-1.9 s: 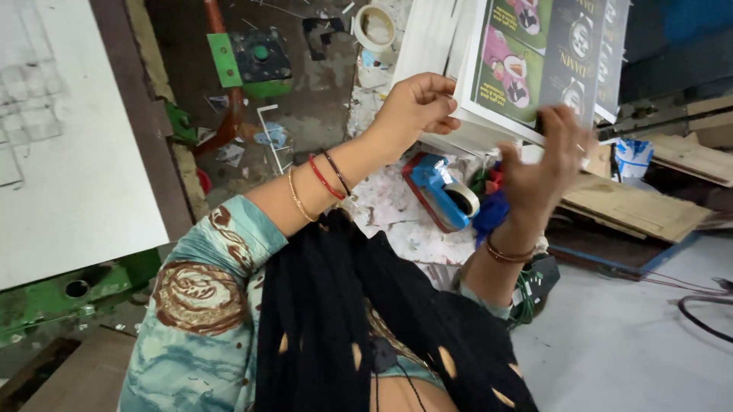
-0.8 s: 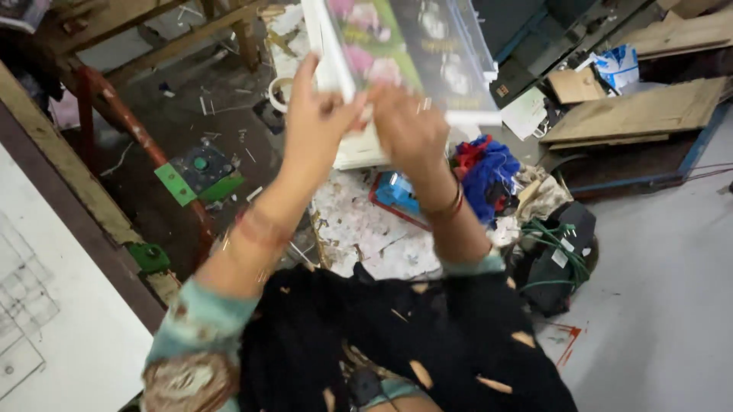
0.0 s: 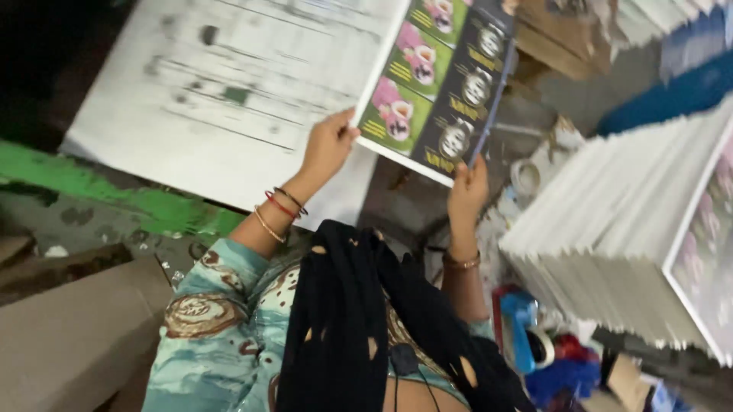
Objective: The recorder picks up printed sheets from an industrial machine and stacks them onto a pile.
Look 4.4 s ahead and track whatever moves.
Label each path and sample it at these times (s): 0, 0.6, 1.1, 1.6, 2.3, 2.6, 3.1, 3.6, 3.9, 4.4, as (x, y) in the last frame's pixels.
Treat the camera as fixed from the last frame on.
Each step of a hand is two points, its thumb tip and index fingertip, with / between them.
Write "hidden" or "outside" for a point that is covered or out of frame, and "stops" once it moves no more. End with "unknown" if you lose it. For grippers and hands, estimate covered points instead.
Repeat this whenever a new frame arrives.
printed sheet with green, pink and black panels: (441, 71) outside (253, 15) outside stops
printed sheet with green, pink and black panels: (708, 235) (708, 235) (708, 235) (708, 235) (708, 235) (708, 235) (708, 235) (696, 175) (701, 181) (703, 174)
left hand: (358, 131)/(358, 107) (224, 88)/(217, 80) (211, 90)/(204, 85) (159, 106)/(138, 89) (126, 143)/(114, 134) (275, 165)/(272, 155) (454, 196)/(461, 187) (452, 198)/(460, 188) (456, 200)/(464, 189) (477, 195)/(483, 184)
right hand: (462, 164)/(475, 151) (310, 100)/(324, 74) (378, 92)/(376, 80) (437, 144)/(456, 133) (411, 146)/(432, 124) (432, 164)/(433, 143) (674, 201)/(694, 173) (700, 168)/(693, 151) (670, 164)/(668, 146) (708, 160)/(705, 137)

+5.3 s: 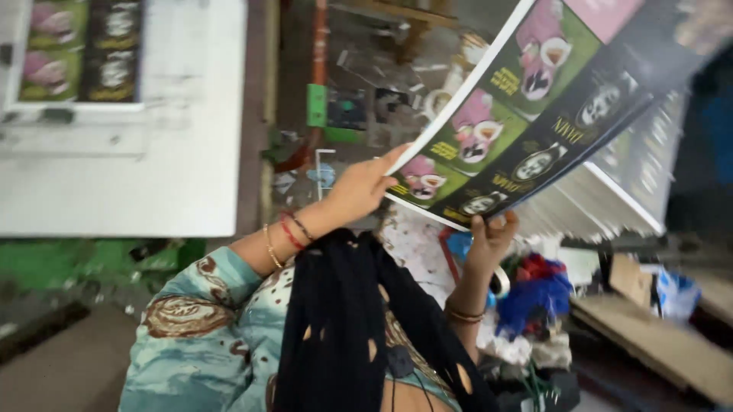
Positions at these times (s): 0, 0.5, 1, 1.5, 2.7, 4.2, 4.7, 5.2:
printed sheet with green, pink and black panels: (555, 109) outside (140, 27) outside (178, 33) outside stops
left hand: (392, 181)/(401, 141) (98, 214)/(85, 220) (92, 175)/(88, 173) (100, 75)/(90, 59) (92, 92)/(84, 88) (10, 223)/outside (307, 206)/(310, 181) (464, 192)/(472, 175)
right hand: (477, 217)/(505, 206) (192, 155)/(202, 146) (208, 134)/(214, 119) (200, 66)/(213, 42) (194, 85)/(208, 60) (350, 102)/(363, 81) (424, 128)/(416, 96) (623, 110)/(632, 77)

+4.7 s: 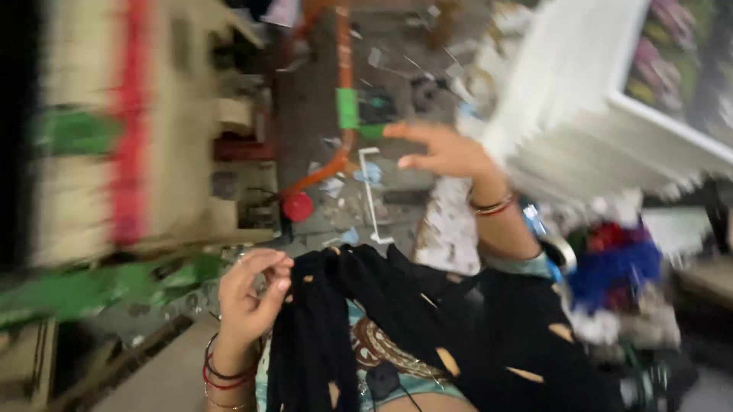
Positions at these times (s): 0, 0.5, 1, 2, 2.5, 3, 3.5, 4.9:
printed sheet with green, pink and black panels: (681, 63) (681, 63) (690, 72) (702, 50) (692, 55) (684, 47) (674, 72) (301, 114)
left hand: (284, 278)/(281, 256) (445, 235)/(451, 216) (436, 228)/(443, 208) (622, 95)/(623, 78) (614, 97)/(616, 93) (621, 87)/(597, 89) (582, 152)/(566, 113) (260, 215)/(251, 190)
right hand: (402, 165)/(390, 132) (628, 108)/(632, 69) (634, 103)/(632, 70) (638, 108)/(640, 69) (631, 107)/(633, 71) (625, 99)/(626, 74) (595, 180)/(612, 180) (343, 197)/(354, 164)

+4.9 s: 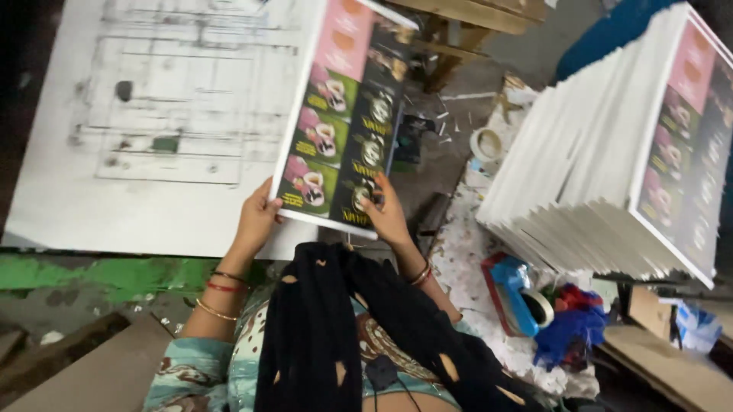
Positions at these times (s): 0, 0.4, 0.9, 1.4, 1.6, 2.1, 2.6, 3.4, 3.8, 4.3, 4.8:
printed sheet with green, pink and black panels: (347, 114) (337, 107) (255, 45) (229, 53) (229, 67) (226, 68) (211, 58) (193, 80) stops
printed sheet with green, pink and black panels: (687, 149) (687, 149) (687, 149) (687, 149) (687, 149) (687, 149) (687, 149) (687, 149) (687, 149) (687, 149) outside
left hand: (280, 200)/(276, 174) (259, 205)/(250, 173) (200, 145)/(194, 125) (166, 132)/(157, 125) (162, 130)/(153, 125) (153, 123)/(147, 120) (139, 125)/(133, 122) (55, 261)/(9, 256) (143, 269)/(114, 262) (416, 250)/(423, 232) (454, 254)/(460, 240)
right hand: (365, 203)/(382, 175) (363, 200)/(384, 175) (296, 125)/(319, 93) (270, 120)/(271, 98) (316, 100)/(316, 90) (305, 99)/(307, 82) (248, 75)/(253, 68) (384, 142)/(404, 126) (387, 141)/(400, 134) (453, 191)/(446, 162) (679, 202)/(690, 191)

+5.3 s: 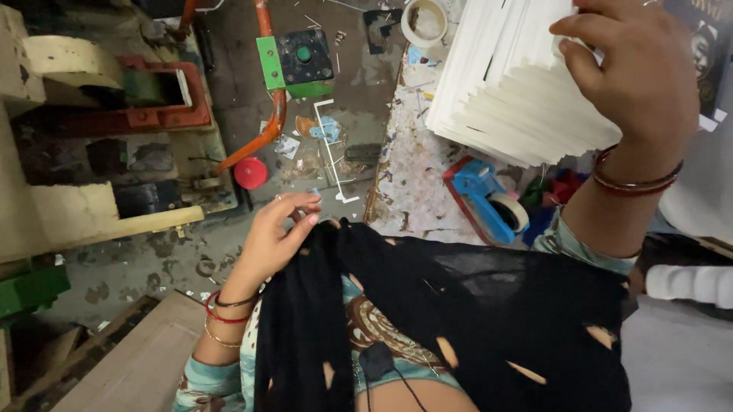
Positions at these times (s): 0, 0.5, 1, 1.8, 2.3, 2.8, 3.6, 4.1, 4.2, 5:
printed sheet with green, pink and black panels: (659, 40) (669, 19) outside (648, 6) (670, 29) (659, 32) (594, 90) (28, 24) outside outside
left hand: (316, 218)/(318, 200) (452, 149)/(458, 138) (547, 43)/(547, 42) (574, 35)/outside (600, 9)/outside (636, 28)/outside (454, 115)/(449, 49) (84, 149)/(69, 148) (69, 172)/(60, 176) outside
right hand: (581, 52)/(567, 37) (584, 43)/(573, 33) (569, 50)/(564, 33) (680, 23)/outside (566, 60)/(582, 38) outside (531, 197)/(558, 168) (223, 122)/(230, 97) (177, 126)/(185, 99) (47, 64)/(57, 31)

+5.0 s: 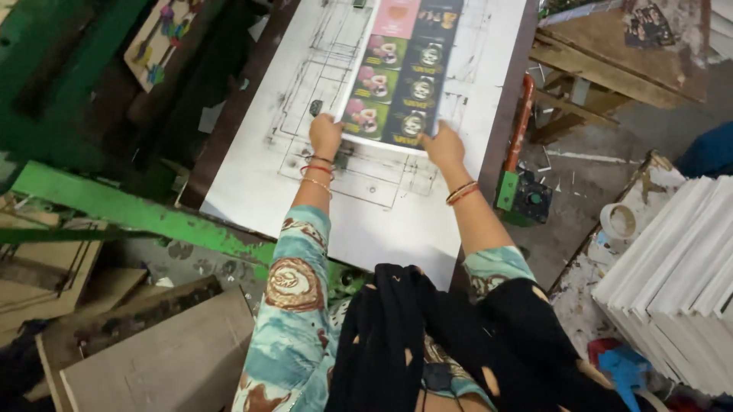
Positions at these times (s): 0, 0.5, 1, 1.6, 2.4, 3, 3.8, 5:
printed sheet with green, pink and black panels: (401, 55) (391, 75) (413, 108) (413, 108) (413, 108) (413, 108) (413, 108) hidden
printed sheet with green, pink and black panels: outside outside outside outside outside outside outside (394, 73)
left hand: (343, 124)/(333, 124) (317, 137)/(308, 138) (262, 171)/(250, 159) outside outside outside (684, 357)/(713, 334) (337, 126)/(331, 122)
right hand: (422, 137)/(442, 122) (536, 175)/(543, 171) (506, 222)/(529, 201) (511, 241)/(516, 217) outside outside outside (424, 151)/(431, 132)

